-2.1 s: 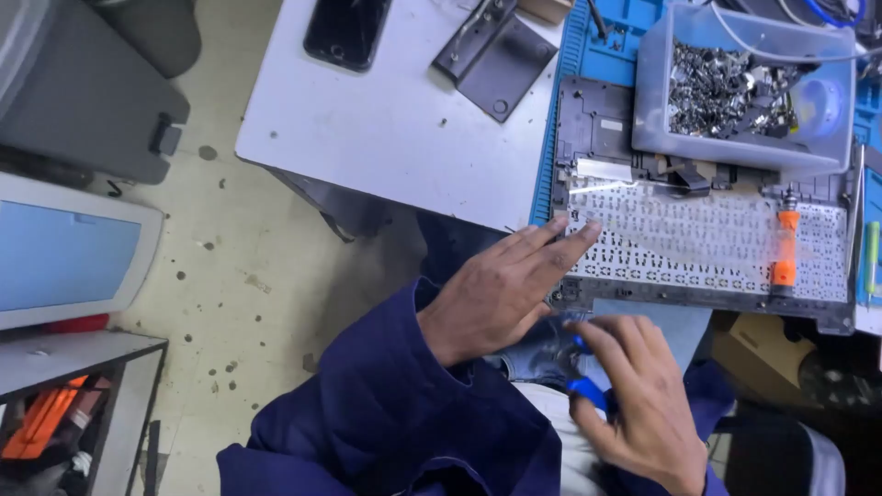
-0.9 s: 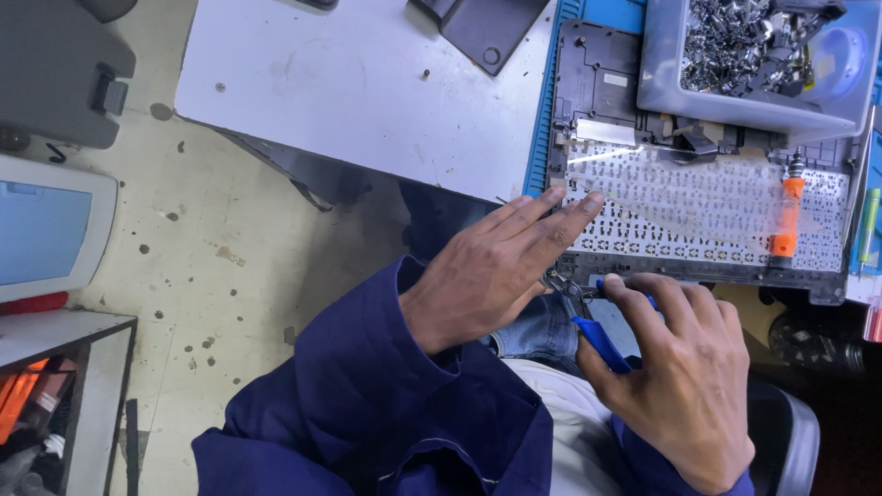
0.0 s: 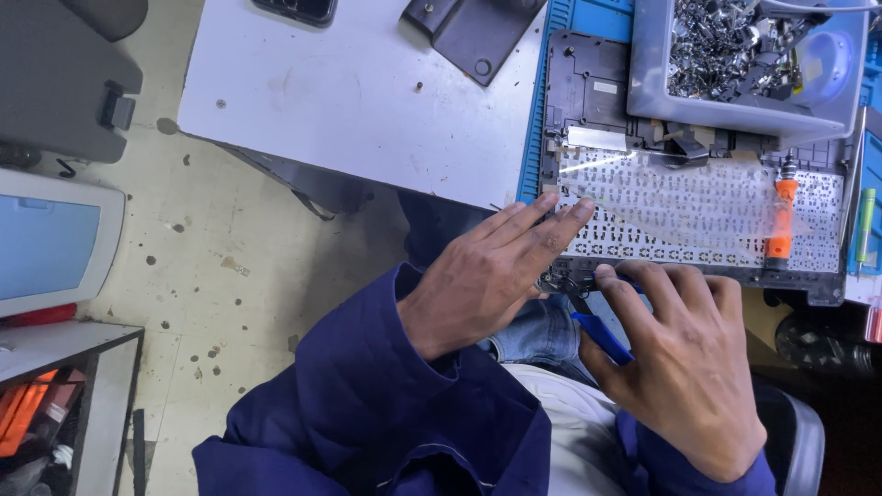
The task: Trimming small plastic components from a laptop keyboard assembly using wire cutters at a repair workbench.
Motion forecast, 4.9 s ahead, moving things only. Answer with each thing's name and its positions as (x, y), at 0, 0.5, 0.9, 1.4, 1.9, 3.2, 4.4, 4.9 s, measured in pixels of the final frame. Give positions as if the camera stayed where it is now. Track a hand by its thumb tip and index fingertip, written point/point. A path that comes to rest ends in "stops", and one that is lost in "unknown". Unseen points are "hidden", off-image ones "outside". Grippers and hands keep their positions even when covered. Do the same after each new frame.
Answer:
left hand: (547, 284)/(587, 209) (543, 268)/(587, 208) (538, 251)/(589, 210) (538, 249)/(589, 209) (546, 294)/(588, 209) (547, 297)/(586, 211) (544, 283)/(583, 216) (540, 294)/(583, 213)
right hand: (577, 335)/(600, 272) (583, 333)/(600, 268) (586, 330)/(598, 268) (586, 330)/(599, 272) (597, 337)/(600, 272) (586, 331)/(604, 266) (609, 315)/(595, 263) (621, 301)/(593, 259)

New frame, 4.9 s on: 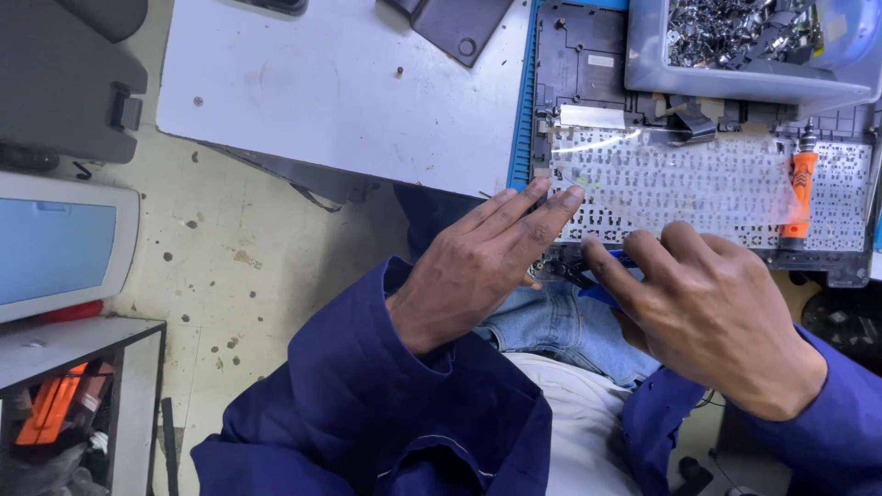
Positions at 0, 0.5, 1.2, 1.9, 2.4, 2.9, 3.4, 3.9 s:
blue-handled wire cutters: (590, 276) (591, 266) (612, 269) (672, 364) (763, 339) (763, 321) (758, 318) (729, 322)
small black plastic and metal piece: hidden hidden hidden hidden (770, 315) (764, 289) (760, 289) (753, 297)
left hand: (539, 283)/(577, 197) (535, 269)/(574, 197) (542, 267)/(575, 197) (557, 268)/(559, 261) (769, 315)/(767, 299) (762, 288)/(758, 274) (758, 292)/(748, 274) (748, 301)/(753, 279)
right hand: (625, 287)/(593, 244) (629, 276)/(587, 223) (659, 288)/(615, 227) (687, 392)/(669, 322) (736, 351)/(766, 279) (744, 337)/(771, 268) (735, 333)/(775, 262) (713, 347)/(753, 272)

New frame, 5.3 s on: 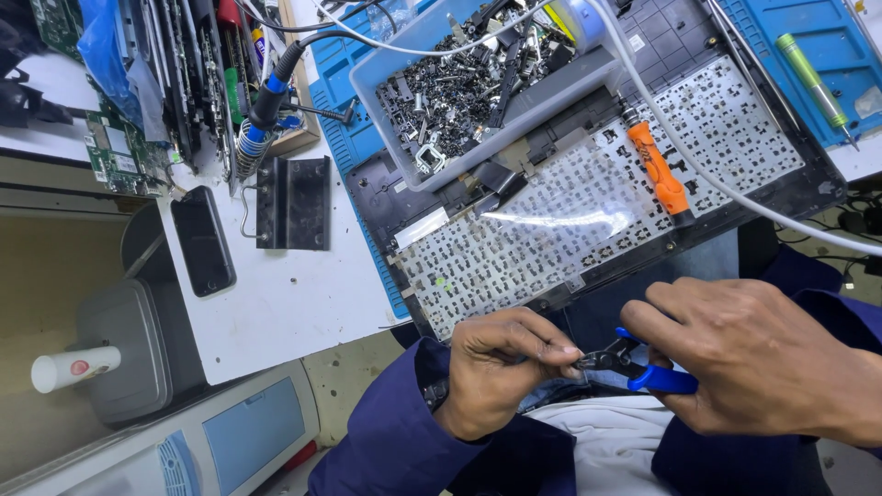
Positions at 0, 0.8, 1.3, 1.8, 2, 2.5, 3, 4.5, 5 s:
blue-handled wire cutters: (637, 362) (635, 352) (633, 351) (634, 350) (633, 349) (636, 346) (640, 343) (643, 347) (647, 349)
small black plastic and metal piece: (579, 364) (578, 354) (581, 350) (586, 349) (584, 351) (585, 353) (585, 351) (586, 352) (593, 353)
left hand: (578, 359)/(568, 359) (576, 358)/(571, 345) (576, 355)/(570, 339) (580, 354)/(571, 345) (577, 356)/(570, 343) (580, 354)/(574, 346) (581, 353)/(576, 345) (575, 347)/(571, 352) (586, 350)/(589, 341)
right hand: (670, 385)/(659, 344) (689, 373)/(657, 333) (664, 372)/(657, 337) (658, 364)/(653, 323) (663, 353)/(652, 314) (665, 343)/(657, 306) (677, 321)/(657, 295) (660, 307)/(676, 317) (671, 312)/(679, 321)

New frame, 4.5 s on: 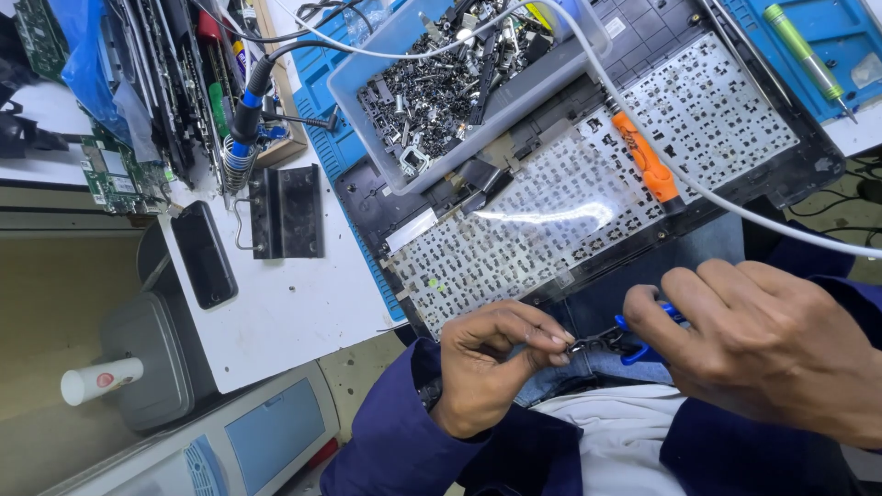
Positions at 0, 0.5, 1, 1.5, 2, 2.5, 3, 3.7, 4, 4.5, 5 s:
left hand: (561, 343)/(556, 349) (570, 346)/(574, 337) (564, 349)/(559, 341) (562, 344)/(557, 339) (553, 352)/(537, 345) (557, 356)/(532, 353) (566, 356)/(557, 322) (563, 354)/(559, 344) (564, 348)/(560, 352) stops
right hand: (646, 298)/(664, 307) (659, 301)/(668, 311) (646, 336)/(637, 290) (650, 342)/(631, 280) (651, 292)/(660, 294) (640, 298)/(667, 304) (646, 304)/(674, 308) (653, 334)/(630, 279) (658, 348)/(642, 293) (650, 337)/(645, 298) (678, 318)/(664, 314)

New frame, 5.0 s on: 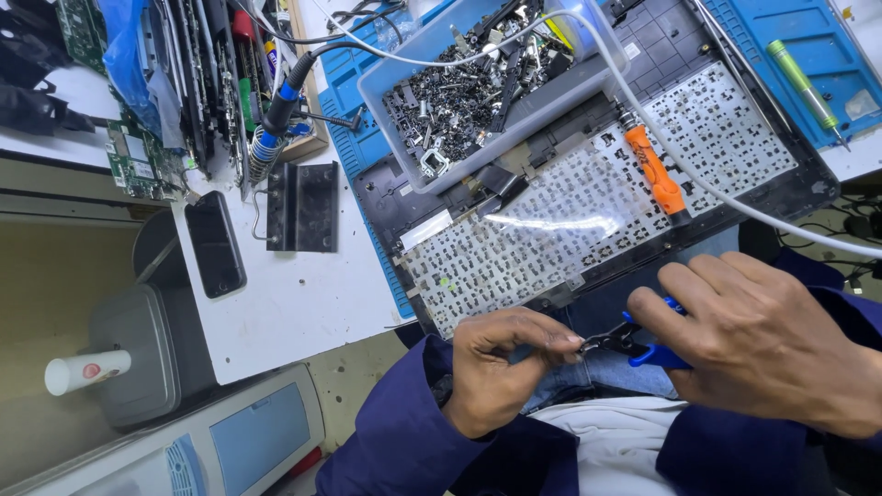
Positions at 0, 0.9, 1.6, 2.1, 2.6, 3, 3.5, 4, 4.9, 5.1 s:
left hand: (574, 341)/(572, 348) (564, 343)/(574, 346) (569, 344)/(575, 349) (578, 343)/(574, 331) (571, 340)/(571, 323) (574, 336)/(578, 322) (579, 340)/(581, 329) (577, 340)/(577, 333) stops
right hand: (681, 322)/(669, 317) (702, 336)/(676, 319) (702, 345)/(675, 321) (643, 345)/(651, 314) (646, 353)/(642, 301) (649, 353)/(647, 297) (654, 359)/(644, 304) (654, 335)/(664, 322) (659, 346)/(649, 296) (660, 341)/(651, 302)

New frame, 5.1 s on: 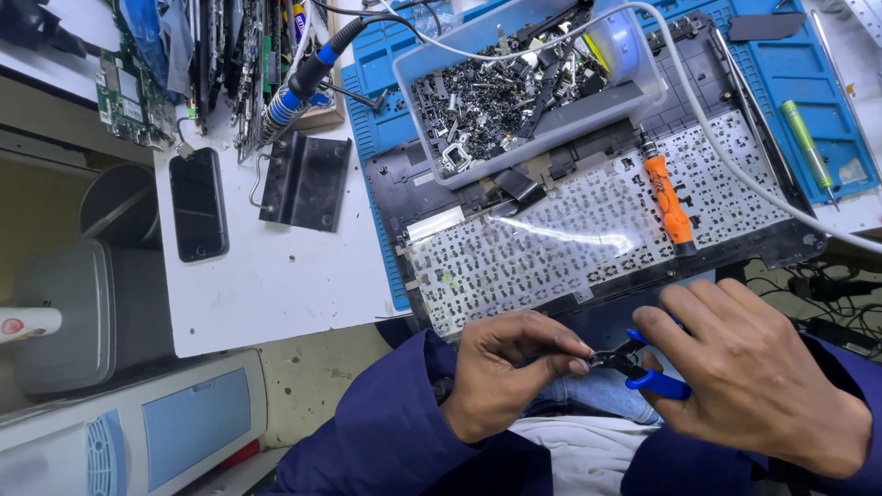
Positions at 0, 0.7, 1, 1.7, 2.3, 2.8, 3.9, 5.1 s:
blue-handled wire cutters: (639, 362) (644, 368) (645, 364) (646, 361) (637, 369) (648, 364) (620, 338) (632, 354)
small black plastic and metal piece: (591, 361) (589, 367) (588, 362) (586, 357) (564, 351) hidden (495, 347) (570, 354)
left hand: (586, 357)/(583, 349) (587, 361)/(580, 358) (588, 365)/(581, 351) (584, 357)/(584, 345) (565, 352)/(569, 341) (570, 357)/(571, 344) (499, 349)/(506, 330) (567, 354)/(568, 341)
right hand: (653, 365)/(651, 327) (694, 365)/(669, 345) (683, 365)/(669, 349) (638, 355)/(670, 326) (616, 384)/(635, 332) (637, 381)/(642, 316) (607, 358)/(592, 278) (630, 385)/(619, 298)

